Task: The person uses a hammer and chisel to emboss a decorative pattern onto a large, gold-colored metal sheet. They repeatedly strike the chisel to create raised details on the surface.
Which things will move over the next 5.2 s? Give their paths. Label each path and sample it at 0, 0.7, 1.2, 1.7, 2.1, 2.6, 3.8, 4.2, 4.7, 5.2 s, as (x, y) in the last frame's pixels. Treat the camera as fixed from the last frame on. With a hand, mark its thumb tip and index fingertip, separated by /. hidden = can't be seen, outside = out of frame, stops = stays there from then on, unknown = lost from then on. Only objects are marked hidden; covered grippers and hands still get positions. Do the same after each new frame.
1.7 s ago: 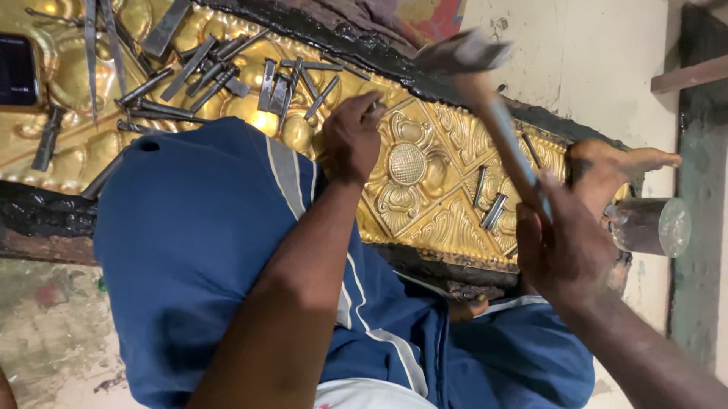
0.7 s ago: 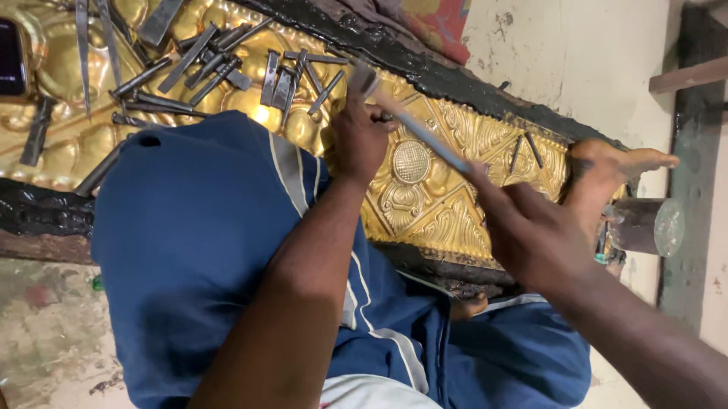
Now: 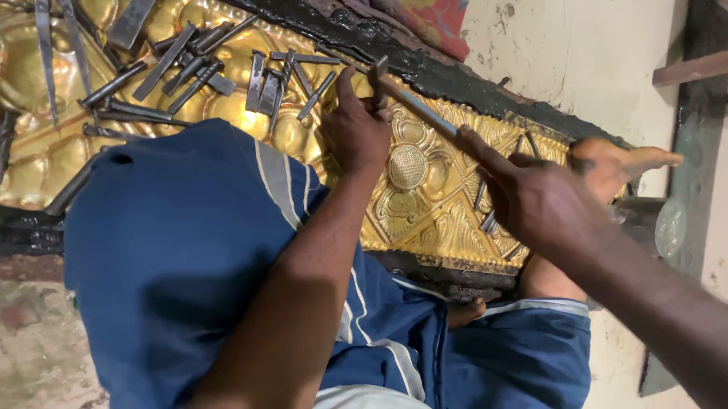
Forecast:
wooden-handled hammer: (438, 123) (451, 91) (570, 155) (478, 319) (453, 324) (474, 228) (453, 171) (445, 196) (457, 201) (454, 267)
short steel chisel: (378, 105) (382, 102) (374, 80) (368, 161) (364, 152) (379, 126) (388, 132) (378, 139) (386, 153) (393, 158)
left hand: (382, 108)/(354, 66) (386, 99)/(350, 38) (386, 81)/(368, 50) (377, 160)/(368, 140) (377, 159)/(375, 143) (394, 129)/(389, 104) (390, 129)/(375, 111) (391, 139)/(372, 123) (393, 150)/(379, 132) (395, 159)/(382, 142)
right hand: (494, 182)/(469, 125) (512, 143)/(502, 100) (540, 225)/(566, 187) (476, 346)/(476, 312) (458, 345)/(452, 312) (489, 293)/(503, 243) (502, 245)/(487, 195) (502, 264)/(480, 217) (509, 277)/(491, 229) (509, 283)/(500, 251)

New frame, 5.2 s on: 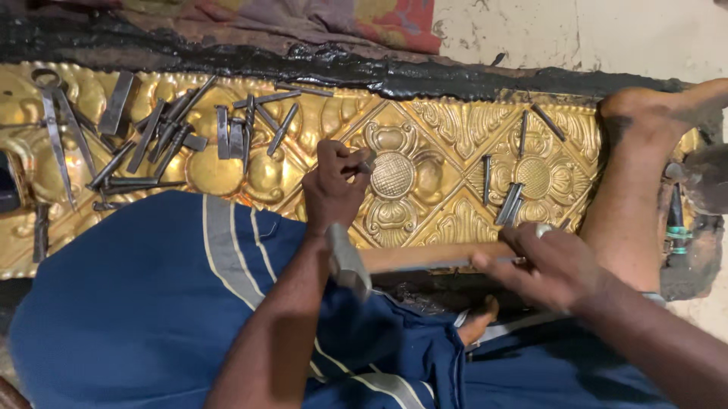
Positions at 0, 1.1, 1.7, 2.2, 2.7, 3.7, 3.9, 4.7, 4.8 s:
wooden-handled hammer: (438, 257) (398, 127) (395, 147) (403, 197) (415, 214) (443, 205) (489, 181) (394, 92) (420, 56)
short steel chisel: (363, 167) (347, 135) (349, 141) (351, 148) (362, 148) (367, 165) (339, 128) (353, 95) (352, 103)
left hand: (366, 167)/(347, 155) (356, 135)/(325, 110) (351, 138)/(323, 110) (351, 147)/(327, 121) (362, 151)/(334, 124) (370, 161)/(349, 134) (354, 131)/(338, 113) (368, 100)/(323, 49) (364, 101)/(316, 49)
right hand: (505, 261)/(471, 232) (483, 198)/(457, 154) (474, 216)/(436, 167) (488, 226)/(450, 193) (490, 241)/(458, 205) (517, 234)/(483, 210) (522, 221)/(526, 185) (459, 99)/(449, 56) (481, 117)/(472, 92)

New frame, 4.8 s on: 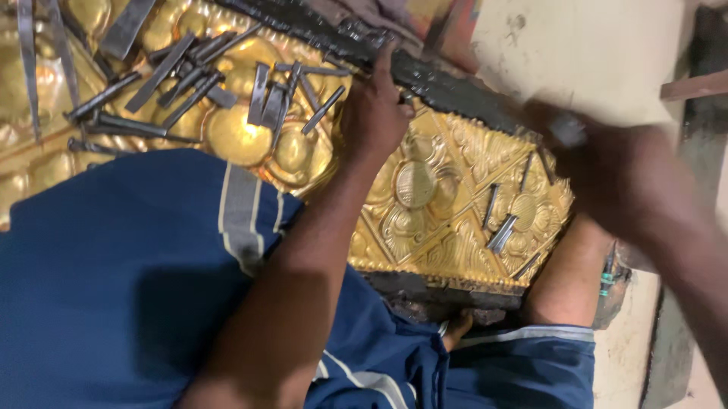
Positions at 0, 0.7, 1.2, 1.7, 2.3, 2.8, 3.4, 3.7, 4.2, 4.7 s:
wooden-handled hammer: (500, 80) (522, 67) (463, 141) (516, 113) (539, 137) (532, 104) (628, 103) (570, 88) (484, 118) (489, 159)
short steel chisel: (403, 99) (399, 98) (396, 103) (405, 107) (405, 107) (406, 98) (403, 98) (413, 93) (404, 113) (410, 125)
left hand: (411, 99)/(388, 29) (401, 103)/(380, 51) (409, 109)/(389, 59) (409, 122)/(397, 76) (410, 108)/(396, 69) (405, 101)/(391, 53) (402, 103)/(384, 57) (407, 107)/(385, 56) (409, 119)/(387, 70) (413, 124)/(399, 81)
right hand: (544, 161)/(536, 131) (542, 152)/(537, 114) (522, 202)/(515, 143) (544, 219)/(559, 176) (548, 220)/(573, 175) (532, 194)/(526, 138) (546, 177)/(534, 134) (571, 172)/(567, 126) (546, 227)/(548, 176) (543, 234)/(546, 188)

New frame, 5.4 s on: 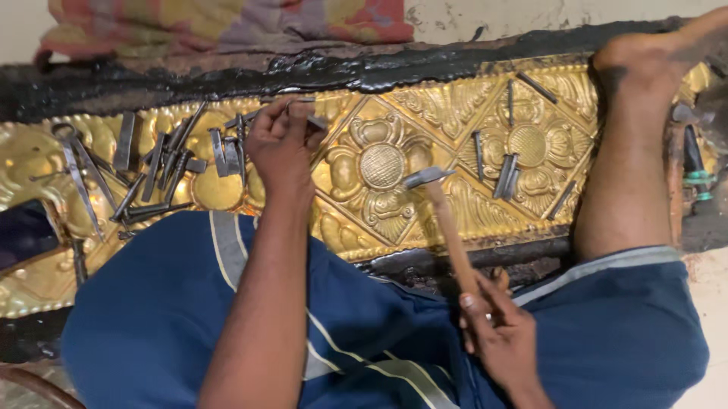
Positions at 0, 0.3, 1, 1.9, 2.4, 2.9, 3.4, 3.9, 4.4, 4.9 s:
wooden-handled hammer: (454, 248) (423, 248) (420, 258) (407, 259) (401, 256) (429, 224) (409, 232) (425, 237) (420, 231) (418, 231)
short steel chisel: (309, 123) (308, 145) (282, 84) (227, 107) (198, 120) stops
slim round steel punch: (267, 126) (267, 126) (267, 126) (267, 126) (281, 88) (336, 61) (295, 89) (294, 124) stops
twisted steel chisel: (241, 145) (241, 145) (241, 145) (241, 145) (241, 145) (241, 145) (241, 145) (241, 145) (254, 128) (268, 109)
left hand: (299, 106)/(291, 100) (302, 124)/(293, 113) (293, 91)/(286, 77) (219, 97)/(215, 94) (282, 112)/(280, 102) (352, 65)/(341, 60) (277, 90)/(285, 84) (148, 67)/(137, 46) (245, 116)/(223, 98) (243, 70)/(251, 81)
right hand: (470, 296)/(472, 271) (446, 288)/(438, 263) (430, 297)/(422, 267) (424, 289)/(416, 276) (416, 288)/(407, 256) (430, 263)/(426, 241) (415, 267)/(411, 244) (425, 266)/(423, 248) (421, 260)/(416, 244) (421, 260)/(415, 244)

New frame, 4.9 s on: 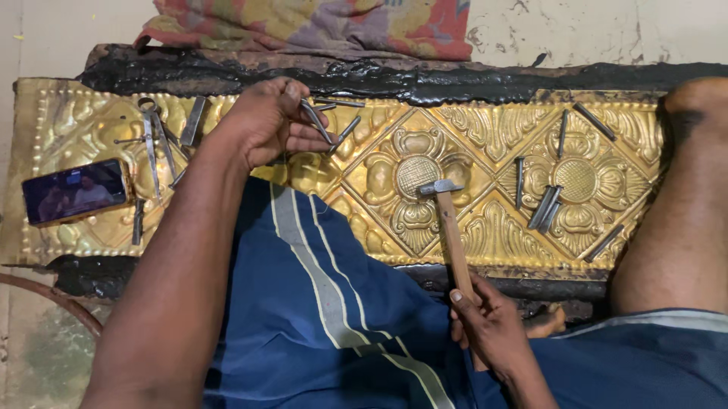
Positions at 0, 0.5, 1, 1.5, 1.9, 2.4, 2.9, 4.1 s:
wooden-handled hammer: (456, 261) (456, 261) (469, 262) (505, 221) (478, 156) (557, 122) (455, 161) (452, 153)
twisted steel chisel: (316, 120) (334, 93) (395, 78) (396, 91) (397, 102) (399, 107) (397, 114) (395, 108)
left hand: (298, 82)/(306, 92) (341, 84)/(336, 75) (405, 87)/(396, 84) (408, 105)/(399, 84) (406, 110)/(411, 92) (407, 117)/(413, 95) (408, 122)/(409, 99) (402, 113)/(403, 89)
right hand: (454, 294)/(452, 274) (457, 295)/(456, 269) (474, 297)/(471, 268) (495, 277)/(510, 238) (491, 221)/(506, 171) (508, 214)/(510, 193) (480, 226)/(473, 170) (474, 220)/(481, 171)

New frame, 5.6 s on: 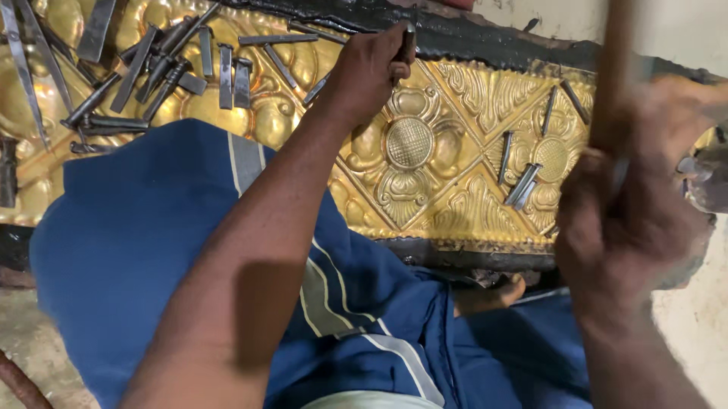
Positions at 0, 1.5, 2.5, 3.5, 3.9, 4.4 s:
wooden-handled hammer: (614, 80) (597, 134) hidden (658, 111) (612, 128) (628, 120)
twisted steel chisel: (406, 48) hidden (448, 40) (435, 20) (455, 44) (460, 57)
left hand: (400, 60)/(404, 49) (406, 24)/(406, 39) (441, 54)/(449, 43) (453, 33)/(441, 15) (456, 64)/(465, 17) (458, 66)/(461, 47)
right hand: (569, 160)/(582, 109) (557, 194)/(586, 165) (563, 139)/(591, 70) (610, 171)/(662, 119) (604, 196)/(642, 148) (597, 160)/(627, 114)

